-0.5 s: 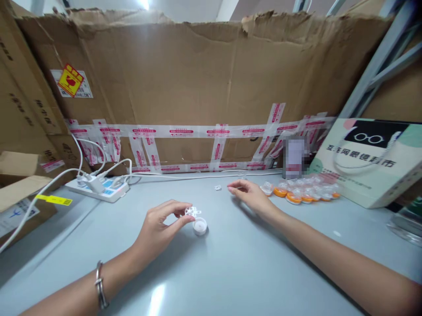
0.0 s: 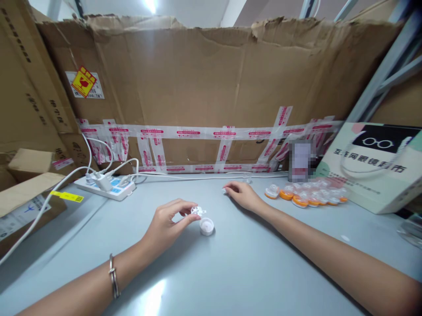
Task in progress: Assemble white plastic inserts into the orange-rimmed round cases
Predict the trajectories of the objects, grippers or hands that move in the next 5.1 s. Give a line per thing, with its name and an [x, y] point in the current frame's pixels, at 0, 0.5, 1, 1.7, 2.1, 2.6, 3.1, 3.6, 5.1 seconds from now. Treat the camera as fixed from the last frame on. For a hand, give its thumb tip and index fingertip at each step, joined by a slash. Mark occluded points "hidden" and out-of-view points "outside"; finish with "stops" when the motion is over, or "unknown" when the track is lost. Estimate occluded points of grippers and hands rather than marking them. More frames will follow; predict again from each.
white plastic lens holder insert: [198, 211] [200, 211] [198, 208] [200, 212] [205, 219] [206, 220] [209, 219] [209, 218] [206, 214]
small white perforated basket cover: [225, 190] [241, 217] [237, 206] [238, 208] [211, 214] stops
left hand: [198, 215]/[199, 210] [199, 215]/[200, 210] [198, 211]/[198, 208] [200, 217]/[200, 212] [209, 226]/[209, 220] [209, 226]/[210, 220] [209, 226]/[214, 215] [210, 225]/[213, 218] [208, 218]/[207, 214]
right hand: [226, 189]/[223, 191] [236, 213]/[238, 214] [237, 208]/[233, 208] [238, 211]/[237, 209] [216, 218]/[213, 213] [214, 224]/[207, 221] [215, 225]/[207, 218] [216, 224]/[209, 217] [209, 221]/[207, 218]

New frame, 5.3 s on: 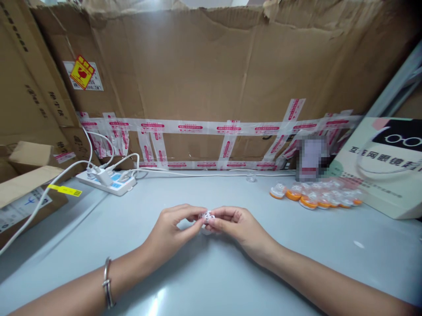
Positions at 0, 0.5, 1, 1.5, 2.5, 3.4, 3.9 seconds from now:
white round case cap: [207, 230] [207, 230] [207, 230] [207, 230] [209, 222] [208, 219] [208, 216]
left hand: [205, 221]/[210, 215] [202, 222]/[208, 216] [203, 224]/[212, 217] [208, 228]/[217, 218] [200, 222]/[210, 217] [201, 215]/[207, 213] [199, 213]/[206, 210]
right hand: [209, 221]/[205, 218] [210, 219]/[205, 217] [210, 219]/[207, 218] [208, 219]/[210, 217] [208, 234]/[204, 222] [205, 228]/[202, 216] [207, 228]/[204, 213]

